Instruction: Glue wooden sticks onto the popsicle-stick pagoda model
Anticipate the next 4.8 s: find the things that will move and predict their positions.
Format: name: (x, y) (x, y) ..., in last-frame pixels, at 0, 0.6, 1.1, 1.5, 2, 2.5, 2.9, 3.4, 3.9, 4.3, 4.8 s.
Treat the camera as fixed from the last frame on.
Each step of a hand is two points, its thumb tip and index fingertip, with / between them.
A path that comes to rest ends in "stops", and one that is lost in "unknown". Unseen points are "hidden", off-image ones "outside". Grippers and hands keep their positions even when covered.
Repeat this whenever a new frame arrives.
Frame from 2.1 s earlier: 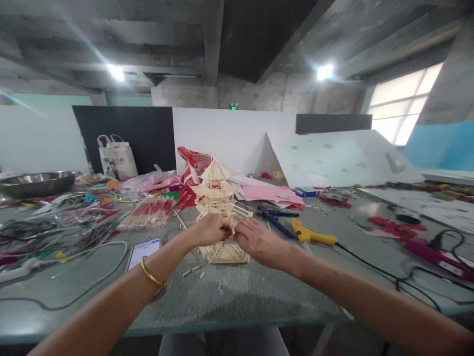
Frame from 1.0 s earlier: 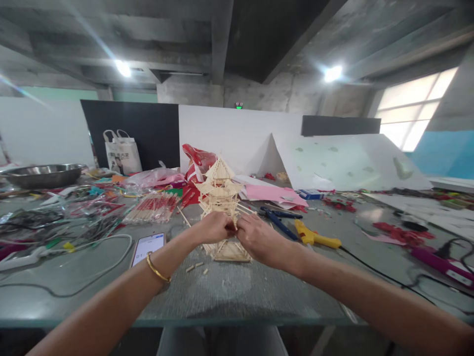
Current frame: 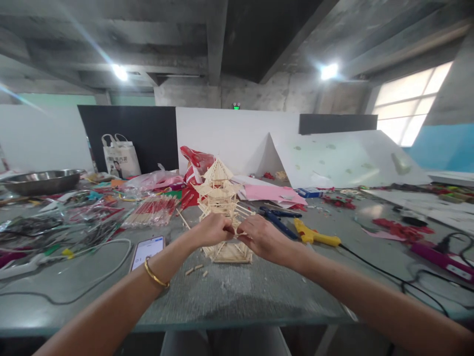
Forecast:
right hand: (239, 237)/(240, 236) (237, 236)/(237, 238) (241, 235)/(242, 238) (241, 236)/(242, 239) (241, 243)/(240, 242) (242, 242)/(242, 241) (241, 242)/(241, 241) (248, 231)/(247, 229) (245, 240)/(242, 239) (243, 242)/(241, 242) (240, 241)/(238, 241)

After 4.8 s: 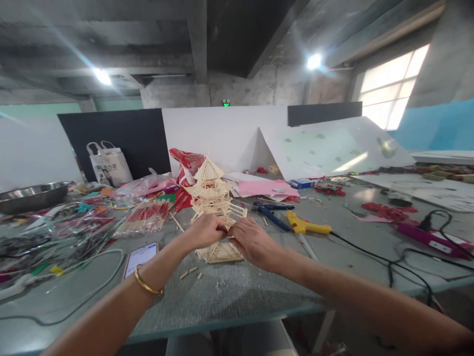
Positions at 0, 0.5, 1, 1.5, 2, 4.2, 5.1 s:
yellow hot glue gun: (301, 226) (301, 226) (301, 226) (301, 226) (301, 226) (298, 224) (307, 211)
short wooden stick: hidden hidden (182, 255) (182, 253) hidden (197, 272) hidden
left hand: (222, 235)/(227, 240) (224, 234)/(226, 240) (205, 214)/(204, 214) (180, 249)/(182, 252) (180, 249)/(180, 253) (192, 273)/(194, 279) (233, 217)/(228, 216)
right hand: (231, 239)/(229, 240) (232, 239)/(232, 240) (257, 233)/(257, 235) (331, 202)/(337, 213) (316, 226)/(317, 228) (310, 226)/(308, 226) (301, 220)/(304, 216)

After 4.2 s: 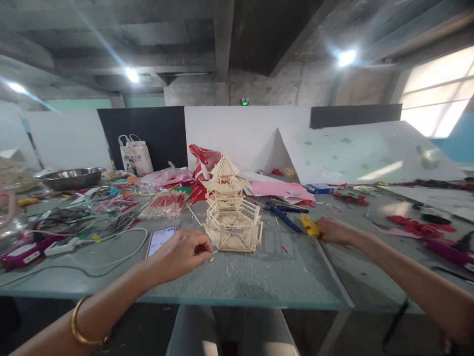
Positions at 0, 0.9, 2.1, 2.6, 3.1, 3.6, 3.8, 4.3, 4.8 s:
yellow hot glue gun: (312, 227) (323, 213) (308, 238) (309, 238) (309, 239) (309, 241) (310, 241) (315, 242) (315, 240)
short wooden stick: (214, 251) hidden (264, 204) (264, 207) (259, 204) (252, 211) hidden hidden hidden
left hand: (209, 253)/(210, 258) (248, 209)/(244, 208) (264, 210)/(260, 212) (261, 212)/(256, 212) (256, 210)/(253, 207) (249, 218)/(249, 218) (244, 222)/(246, 224) (239, 226)/(243, 231) (239, 229)/(238, 232)
right hand: (324, 231)/(322, 230) (315, 220)/(318, 218) (295, 251)/(300, 239) (294, 251)/(303, 240) (292, 253)/(301, 241) (291, 251)/(300, 242) (295, 252)/(300, 242) (301, 251)/(308, 246) (301, 250)/(309, 245)

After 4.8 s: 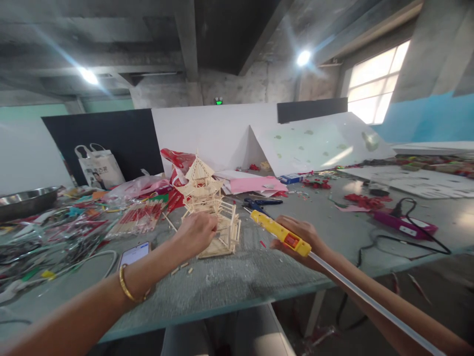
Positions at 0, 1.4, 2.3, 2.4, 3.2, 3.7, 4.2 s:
right hand: (268, 244)/(277, 237) (269, 244)/(277, 239) (268, 244)/(275, 243) stops

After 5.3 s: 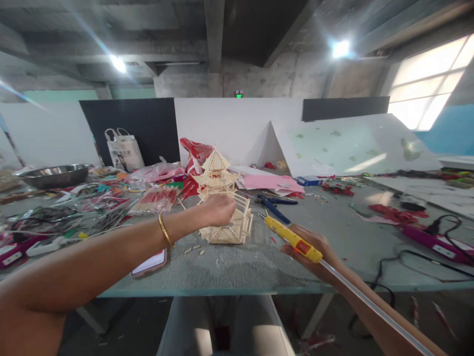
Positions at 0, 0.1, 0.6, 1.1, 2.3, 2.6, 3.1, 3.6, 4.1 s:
yellow hot glue gun: (293, 238) (293, 238) (293, 239) (291, 240) (307, 244) stops
left hand: (227, 216)/(226, 219) (226, 216)/(226, 219) (227, 216)/(226, 219) (227, 216)/(226, 219) (244, 214)/(244, 219) (244, 215)/(244, 220) (244, 217)/(244, 220) (248, 218)/(246, 219) (251, 214)/(246, 217)
right hand: (281, 246)/(289, 246) (281, 246)/(289, 247) (281, 247)/(289, 247) (279, 249)/(287, 248) (277, 259)/(287, 251) (276, 259)/(286, 252) (276, 259)/(286, 251) (276, 256)/(286, 249) (276, 255)/(286, 249)

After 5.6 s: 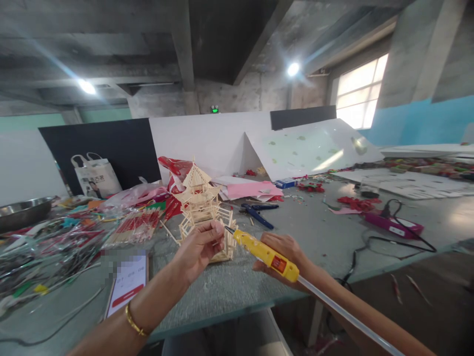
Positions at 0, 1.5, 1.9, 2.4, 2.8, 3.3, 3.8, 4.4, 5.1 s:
yellow hot glue gun: (266, 254) hidden (268, 237) stops
left hand: (224, 229)/(219, 234) (206, 235)/(207, 241) (207, 235)/(208, 241) (208, 234)/(209, 238) stops

